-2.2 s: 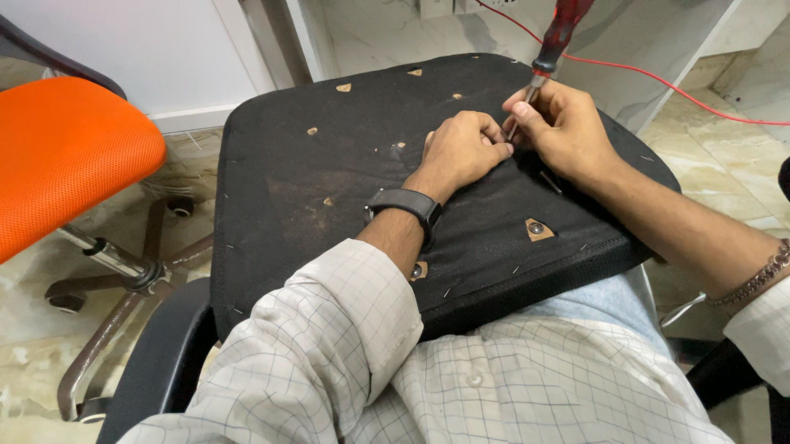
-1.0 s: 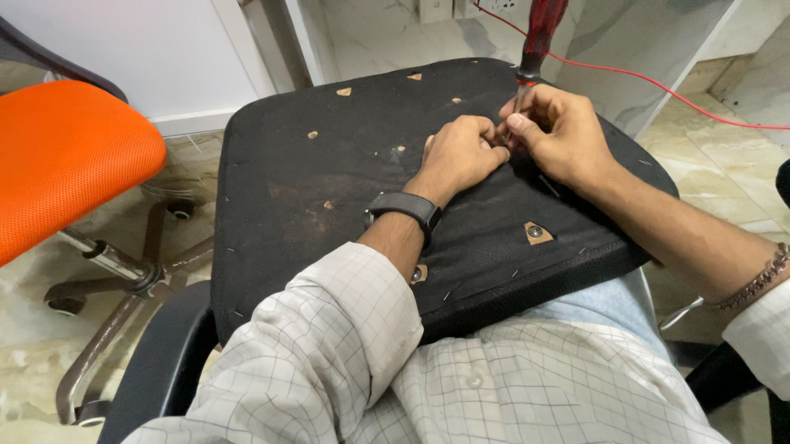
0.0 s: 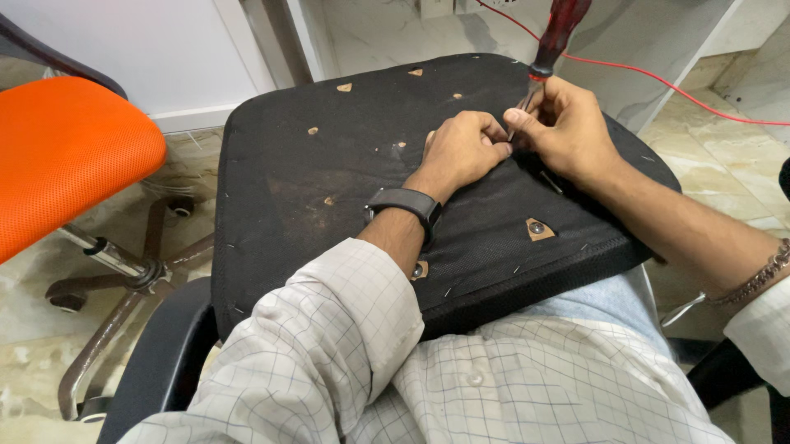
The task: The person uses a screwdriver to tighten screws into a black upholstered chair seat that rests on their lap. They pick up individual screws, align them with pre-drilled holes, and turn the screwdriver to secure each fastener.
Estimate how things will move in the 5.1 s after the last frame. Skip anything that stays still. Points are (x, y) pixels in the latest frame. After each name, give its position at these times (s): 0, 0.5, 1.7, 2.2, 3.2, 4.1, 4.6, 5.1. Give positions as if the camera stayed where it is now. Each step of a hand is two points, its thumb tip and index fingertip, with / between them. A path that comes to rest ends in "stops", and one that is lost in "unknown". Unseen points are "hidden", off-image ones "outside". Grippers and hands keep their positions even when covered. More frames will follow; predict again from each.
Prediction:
red and black screwdriver: (544, 60) (535, 62) (546, 58) (528, 58) (536, 56) (537, 58) (544, 65) (544, 64)
dark metal screw: hidden hidden hidden hidden hidden (508, 145) (487, 146) (490, 142)
left hand: (509, 151)/(502, 143) (505, 150)/(499, 140) (509, 152)/(499, 150) (505, 154)/(496, 147) (507, 152)/(501, 143) (510, 151)/(503, 145) (471, 167)/(462, 141) (497, 158)/(502, 130)
right hand: (511, 113)/(524, 115) (509, 116)/(516, 112) (517, 104)/(516, 105) (515, 110)/(511, 110) (513, 112)/(507, 111) (517, 107)/(511, 109) (509, 116)/(521, 116) (513, 115)/(519, 116)

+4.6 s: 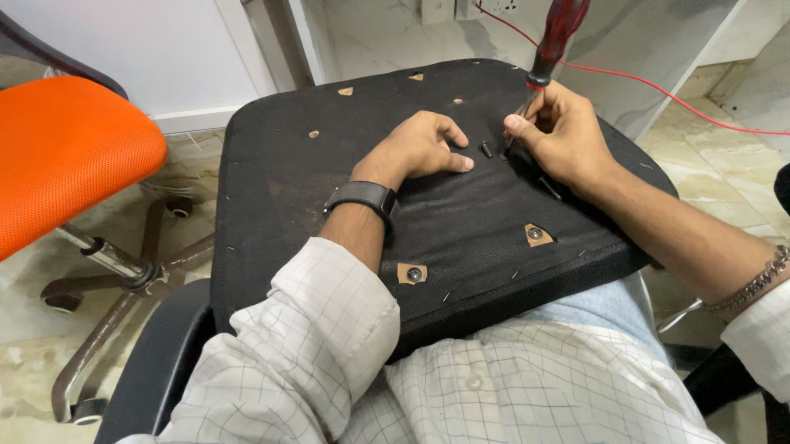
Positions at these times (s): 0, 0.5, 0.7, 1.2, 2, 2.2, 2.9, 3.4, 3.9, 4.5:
red and black screwdriver: (543, 68) (544, 67) (541, 66) (545, 74) (560, 49) (514, 75) (610, 57) (668, 57) (616, 46) (547, 50)
black upholstered chair seat: (426, 195) (426, 195) (426, 195) (426, 195) (446, 190) (459, 185) (484, 184) (518, 176) (568, 177) (598, 176)
dark metal screw: (486, 149) (489, 145) hidden hidden hidden hidden (362, 169) (389, 151) (443, 142) (469, 154)
left hand: (470, 170)/(462, 144) (497, 160)/(502, 133) (500, 160)/(503, 143) (415, 142)/(399, 154) (342, 161)/(343, 150) (326, 153)/(315, 167) (376, 179)/(346, 185) (392, 159)/(370, 166) (453, 155)/(449, 155) (476, 168)/(470, 156)
right hand: (509, 119)/(520, 119) (512, 118)/(518, 119) (513, 118)/(516, 116) (513, 126)/(521, 127) (534, 106)/(540, 111) (534, 123)/(546, 132) (627, 96)/(618, 120) (685, 89)/(669, 111) (569, 70)/(559, 87) (504, 99)/(500, 116)

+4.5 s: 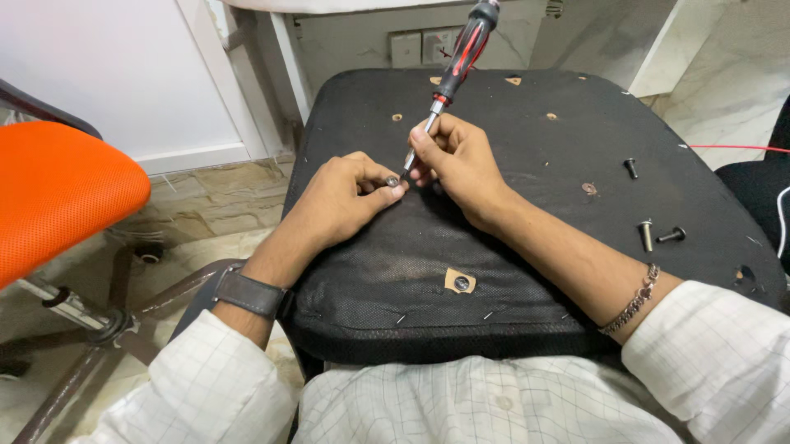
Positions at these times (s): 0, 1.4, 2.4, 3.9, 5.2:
red and black screwdriver: (448, 89) (431, 89) (425, 93) (426, 98) (433, 98)
right hand: (416, 132)/(416, 147) (403, 138)/(403, 143) (400, 143)/(402, 147) (397, 151)/(400, 155) (404, 150)/(400, 157)

